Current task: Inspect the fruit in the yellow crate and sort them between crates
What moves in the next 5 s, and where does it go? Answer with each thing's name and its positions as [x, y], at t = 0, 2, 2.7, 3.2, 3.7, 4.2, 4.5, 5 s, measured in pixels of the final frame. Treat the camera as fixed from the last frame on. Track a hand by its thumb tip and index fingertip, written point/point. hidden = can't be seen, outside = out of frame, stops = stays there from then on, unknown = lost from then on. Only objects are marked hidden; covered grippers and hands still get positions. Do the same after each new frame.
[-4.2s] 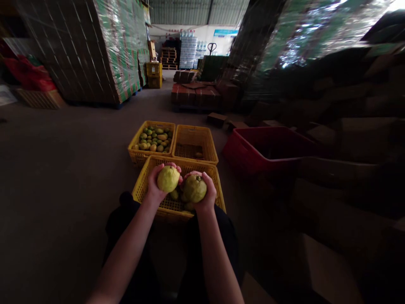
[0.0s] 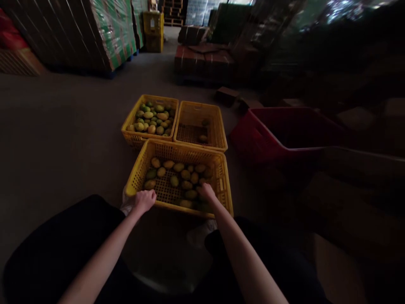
large yellow ridged fruit: hidden [249, 198] [202, 178] [203, 183] [204, 181] [213, 180] [221, 181] [210, 174]
green ridged fruit: hidden [170, 189] [165, 171] [181, 179] [183, 181] [179, 177] [179, 177] [173, 162]
left hand: [153, 193]/[152, 196] [174, 188]/[173, 182] [161, 149]/[178, 157] [178, 161]/[191, 171] [183, 162]/[188, 173] [175, 156]/[182, 160] [176, 155]/[183, 160] [162, 151]/[171, 147]
right hand: [199, 189]/[198, 187] [271, 199]/[244, 190] [211, 161]/[201, 160] [216, 168]/[200, 170] [218, 166]/[208, 169] [224, 166]/[213, 165] [232, 166]/[220, 166] [225, 161]/[210, 161]

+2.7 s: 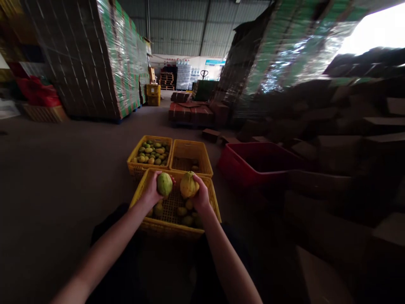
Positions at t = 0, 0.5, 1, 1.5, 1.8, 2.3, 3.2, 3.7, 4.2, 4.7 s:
large yellow ridged fruit: [189, 186] [189, 187] [191, 189] [197, 188] [201, 188] [194, 184] [198, 182] [180, 183] [188, 184] [193, 180]
green ridged fruit: [165, 184] [175, 185] [176, 185] [174, 185] [174, 186] [169, 177] [169, 174] [164, 173] [164, 173] [172, 172]
left hand: [161, 169]/[173, 175] [173, 174]/[181, 181] [176, 174]/[179, 182] [171, 172]/[175, 175] [171, 172]/[176, 174] [162, 170]/[168, 168] [160, 164]/[164, 167] [156, 168]/[164, 163] [156, 164]/[161, 164] [165, 166]/[172, 163]
right hand: [193, 174]/[188, 175] [195, 176]/[187, 180] [198, 178]/[193, 181] [202, 178]/[195, 178] [207, 177]/[199, 177] [202, 175]/[193, 176] [205, 174]/[201, 173] [181, 179]/[184, 176] [200, 177]/[190, 175] [202, 174]/[197, 173]

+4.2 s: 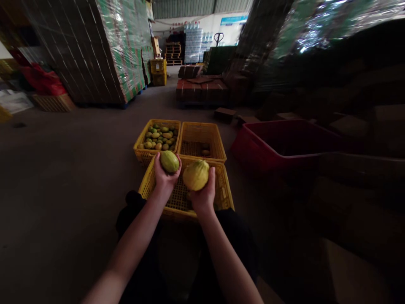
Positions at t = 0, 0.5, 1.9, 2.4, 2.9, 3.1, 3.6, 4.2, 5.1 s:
large yellow ridged fruit: [196, 175] [203, 169] [202, 180] [201, 176] [201, 173] [197, 171] [198, 172] [200, 170] [200, 173]
green ridged fruit: [169, 162] [178, 161] [183, 175] [176, 169] [170, 166] [169, 165] [170, 168] [174, 163] [171, 165]
left hand: [159, 152]/[165, 152] [170, 154]/[178, 150] [179, 161]/[186, 169] [168, 156]/[176, 159] [164, 159]/[172, 156] [161, 156]/[168, 156] [165, 160]/[171, 156] [168, 157]/[177, 155] [167, 155]/[171, 155]
right hand: [210, 166]/[198, 164] [213, 163]/[207, 161] [212, 168]/[203, 169] [211, 163]/[204, 165] [208, 166]/[202, 165] [205, 165]/[201, 164] [206, 166]/[202, 165] [208, 164]/[198, 162] [203, 164]/[204, 164]

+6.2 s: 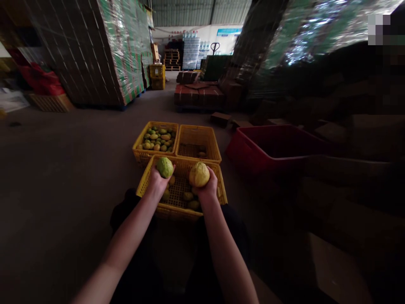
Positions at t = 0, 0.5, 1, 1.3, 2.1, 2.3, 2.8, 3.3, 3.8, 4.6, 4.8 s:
green ridged fruit: [165, 167] [169, 166] [175, 168] [176, 169] [175, 167] [173, 167] [174, 166] [178, 158] [186, 162] [188, 164] [189, 164]
left hand: [156, 162]/[160, 160] [166, 154]/[171, 153] [172, 156]/[177, 157] [173, 157]/[176, 157] [169, 153]/[175, 156] [167, 156]/[172, 156] [166, 156]/[173, 156] [177, 154]/[176, 153] [192, 165]/[186, 153] [195, 173]/[186, 155] [195, 174]/[188, 156]
right hand: [205, 165]/[202, 166] [202, 162]/[195, 164] [192, 166]/[191, 165] [190, 169]/[192, 164] [199, 162]/[194, 164] [205, 164]/[200, 164] [204, 165]/[199, 166] [207, 168]/[203, 167] [208, 165]/[202, 164] [205, 165]/[200, 163] [204, 166]/[200, 164]

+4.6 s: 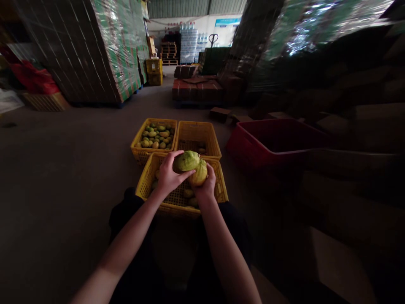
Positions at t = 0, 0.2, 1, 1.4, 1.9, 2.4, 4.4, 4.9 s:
large yellow ridged fruit: [198, 173] [198, 173] [202, 167] [195, 164] [195, 168] [195, 168] [192, 167] [191, 171]
green ridged fruit: [187, 162] [188, 162] [178, 158] [173, 159] [171, 159] [170, 160] [174, 161] [176, 163]
left hand: [195, 172]/[185, 153] [194, 172]/[187, 154] [175, 151]/[177, 152] [166, 148]/[173, 148] [167, 150]/[176, 148] [165, 151]/[173, 145] [168, 151]/[173, 151] [169, 152]/[173, 152]
right hand: [204, 163]/[200, 160] [203, 163]/[199, 161] [209, 160]/[203, 159] [203, 161]/[196, 156] [201, 160]/[198, 158] [200, 160]/[197, 159] [192, 161]/[195, 158] [198, 160]/[194, 161]

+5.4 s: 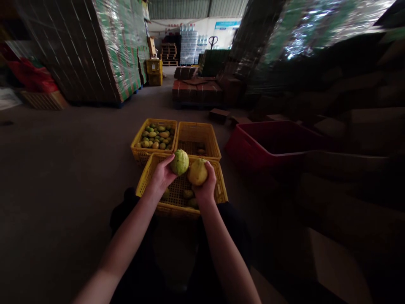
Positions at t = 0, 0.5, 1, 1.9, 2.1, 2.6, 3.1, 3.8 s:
green ridged fruit: [180, 162] [177, 164] [174, 166] [173, 168] [171, 168] [171, 164] [174, 157] [177, 156]
left hand: [176, 154]/[178, 151] [174, 153]/[176, 152] [170, 153]/[177, 151] [171, 154]/[174, 155] [168, 158]/[172, 157] [166, 152]/[171, 152] [176, 155]/[173, 149] [181, 158]/[175, 150]
right hand: [206, 162]/[202, 163] [212, 164]/[205, 163] [211, 165]/[201, 162] [206, 162]/[195, 161] [202, 161]/[196, 161] [196, 162]/[194, 162] [200, 164]/[196, 163] [206, 163]/[202, 162]

